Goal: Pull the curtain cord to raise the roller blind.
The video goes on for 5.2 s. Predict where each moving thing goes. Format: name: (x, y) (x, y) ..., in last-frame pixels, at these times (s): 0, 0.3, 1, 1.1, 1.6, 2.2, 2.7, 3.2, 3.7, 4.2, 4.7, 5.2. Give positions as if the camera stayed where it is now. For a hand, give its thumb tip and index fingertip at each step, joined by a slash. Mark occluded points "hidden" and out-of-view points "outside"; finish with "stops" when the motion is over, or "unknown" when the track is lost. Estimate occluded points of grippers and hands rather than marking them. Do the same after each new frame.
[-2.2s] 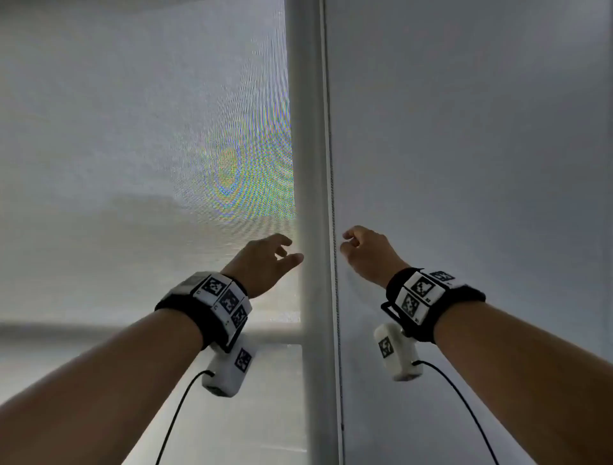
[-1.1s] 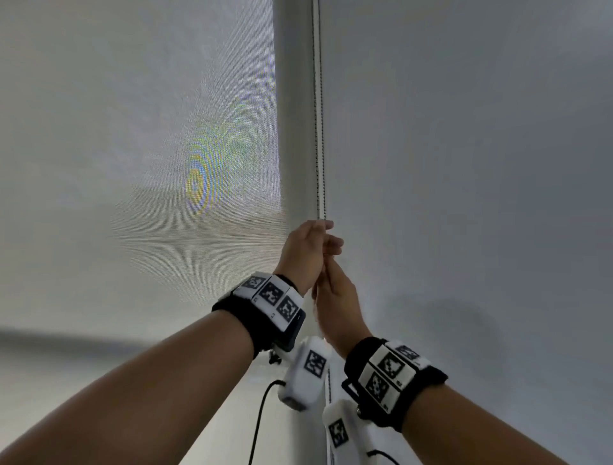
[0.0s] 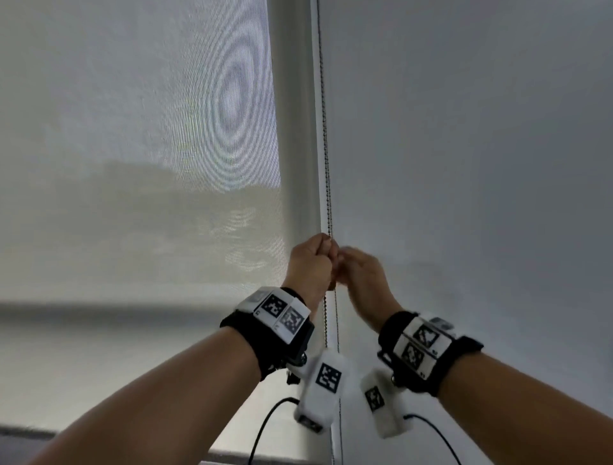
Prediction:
metal bead chain cord: (329, 235) (334, 238) (340, 234) (342, 236) (326, 232) (321, 233) (318, 260) (325, 248) (322, 226) (328, 224) (328, 232) (318, 250)
grey fabric roller blind: (161, 221) (161, 213) (160, 205) (162, 204) (161, 188) (163, 189) (163, 183) (167, 169) (160, 152) (160, 147) (157, 125) (158, 122)
left hand: (325, 252)/(337, 256) (331, 306)/(349, 299) (326, 248)/(344, 243) (325, 250)/(346, 240) (320, 220)/(339, 228) (320, 243)/(330, 243) (322, 287)/(334, 283) (318, 275)/(334, 268) (317, 242)/(327, 251) (341, 268)/(344, 269) (315, 258)/(331, 264) (318, 235)/(329, 242)
right hand: (342, 259)/(325, 266) (338, 153)/(314, 164) (339, 198)/(331, 218) (341, 207)/(334, 227) (322, 282)/(323, 310) (324, 161)/(300, 172) (313, 201)/(308, 216) (325, 246)/(320, 270) (331, 268)/(319, 289) (319, 117)/(301, 131) (325, 202)/(325, 232) (316, 268)/(326, 301)

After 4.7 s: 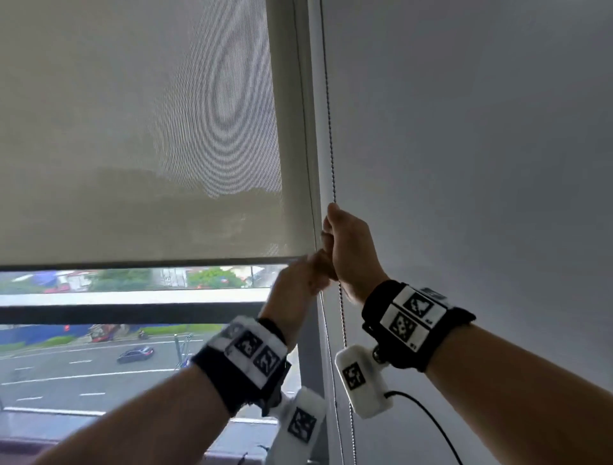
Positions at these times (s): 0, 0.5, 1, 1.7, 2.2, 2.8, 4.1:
metal bead chain cord: (336, 235) (326, 252) (320, 219) (336, 221) (337, 256) (327, 227) (324, 241)
grey fabric roller blind: (156, 132) (155, 135) (140, 94) (143, 75) (159, 84) (140, 32) hidden
left hand: (323, 262)/(339, 266) (325, 238)/(338, 245) (319, 278)/(333, 267) (339, 274)/(345, 265) (331, 208)/(350, 214) (326, 259)/(339, 270) (323, 243)/(336, 248)
right hand: (331, 205)/(334, 235) (324, 271)/(336, 304) (336, 168)/(314, 173) (332, 130)/(334, 147) (337, 233)/(320, 262) (348, 163)/(327, 181) (330, 264)/(320, 295)

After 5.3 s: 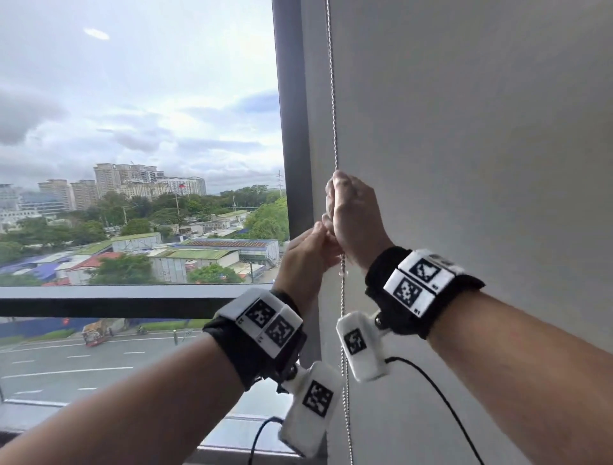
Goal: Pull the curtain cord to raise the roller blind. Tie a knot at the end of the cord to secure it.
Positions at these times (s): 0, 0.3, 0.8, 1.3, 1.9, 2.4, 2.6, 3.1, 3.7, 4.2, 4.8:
metal bead chain cord: (340, 235) (333, 227) (328, 221) (339, 213) (334, 236) (324, 232) (325, 232) (334, 240) (324, 233) stops
left hand: (323, 227)/(346, 237) (329, 212)/(348, 219) (327, 250)/(340, 255) (346, 302)/(365, 314) (328, 209)/(348, 212) (317, 245)/(332, 239) (315, 266)/(329, 262) (346, 284)/(354, 279) (334, 229)/(343, 238) (326, 245)/(337, 244) (330, 253)/(331, 248)
right hand: (337, 175)/(332, 201) (331, 234)/(317, 265) (349, 143)/(326, 158) (338, 92)/(331, 109) (329, 219)/(313, 239) (348, 222)/(333, 244) (340, 158)/(318, 176) (325, 132)/(317, 152) (316, 171)/(307, 188) (329, 209)/(340, 197) (317, 232)/(313, 230)

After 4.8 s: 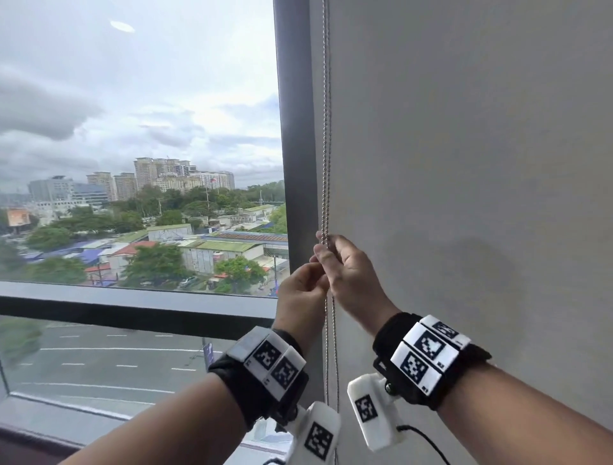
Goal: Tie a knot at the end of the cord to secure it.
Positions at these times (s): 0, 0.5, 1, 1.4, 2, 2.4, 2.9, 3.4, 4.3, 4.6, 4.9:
metal bead chain cord: (326, 242) (330, 276) (314, 278) (347, 244) (339, 213) (340, 218) (353, 213) (348, 209) (340, 210) (345, 215) (341, 222)
left hand: (333, 274)/(336, 265) (344, 286)/(344, 283) (319, 280)/(335, 294) (349, 281)/(373, 298) (306, 244)/(334, 212) (351, 260)/(368, 247) (350, 239)/(341, 215) (322, 221)/(319, 216) (320, 238)/(346, 237) (355, 252)/(355, 239) (366, 257)/(352, 252)
right hand: (318, 244)/(314, 241) (321, 313)/(306, 311) (364, 343)/(370, 350) (355, 218)/(335, 222) (317, 191)/(316, 216) (327, 183)/(316, 202) (337, 185)/(332, 206) (334, 174)/(329, 185) (331, 185)/(324, 203) (327, 178)/(322, 189) (324, 184)/(320, 197)

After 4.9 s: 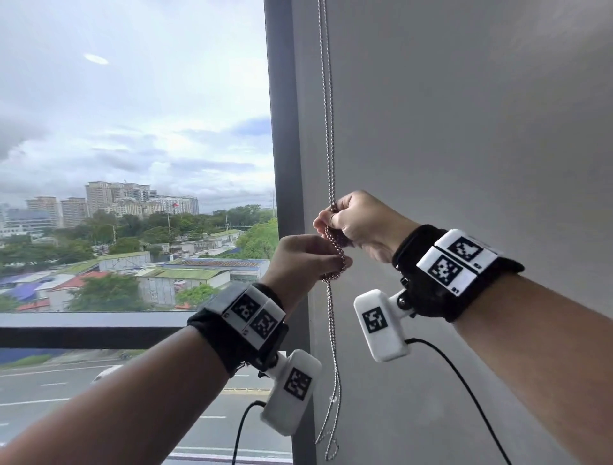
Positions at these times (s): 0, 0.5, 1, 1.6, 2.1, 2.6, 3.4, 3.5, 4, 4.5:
metal bead chain cord: (332, 240) (324, 249) (316, 249) (317, 256) (356, 246) (340, 247) (314, 230) (315, 240) (326, 262) (313, 242)
left hand: (350, 262)/(341, 259) (328, 254)/(314, 247) (319, 244)/(306, 241) (314, 250)/(306, 242) (292, 270)/(282, 276) (304, 278)/(304, 281) (322, 253)/(339, 270) (326, 261)/(339, 274) (330, 274)/(340, 286) (322, 250)/(331, 260)
right hand: (319, 214)/(317, 223) (322, 250)/(317, 243) (311, 261)/(308, 268) (320, 282)/(326, 291) (378, 237)/(387, 243) (351, 220)/(345, 229) (317, 202)/(319, 200) (319, 201)/(319, 198) (344, 243)/(337, 244) (325, 255)/(320, 265)

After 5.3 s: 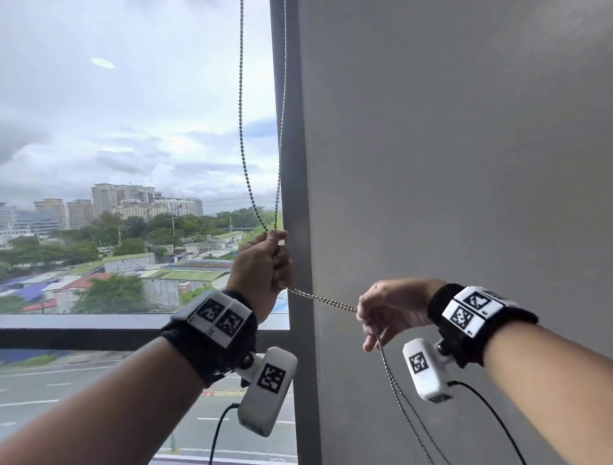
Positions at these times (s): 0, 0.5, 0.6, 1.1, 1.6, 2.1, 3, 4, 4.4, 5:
metal bead chain cord: (276, 244) (323, 238) (322, 233) (316, 228) (329, 223) (325, 237) (331, 228) (325, 236) stops
left hand: (278, 234)/(286, 238) (325, 246)/(334, 260) (326, 244)/(334, 257) (311, 240)/(315, 219) (308, 233)/(308, 227) (323, 235)/(323, 240) (344, 248)/(343, 248) (306, 247)/(299, 262) (299, 280)/(280, 290) (324, 267)/(323, 272)
right hand: (360, 317)/(365, 319) (342, 233)/(321, 230) (331, 225)/(305, 228) (305, 210)/(303, 223) (324, 200)/(316, 209) (315, 210)/(309, 219) (329, 209)/(320, 217) (338, 246)/(338, 253) (341, 251)/(342, 250) (331, 220)/(321, 229)

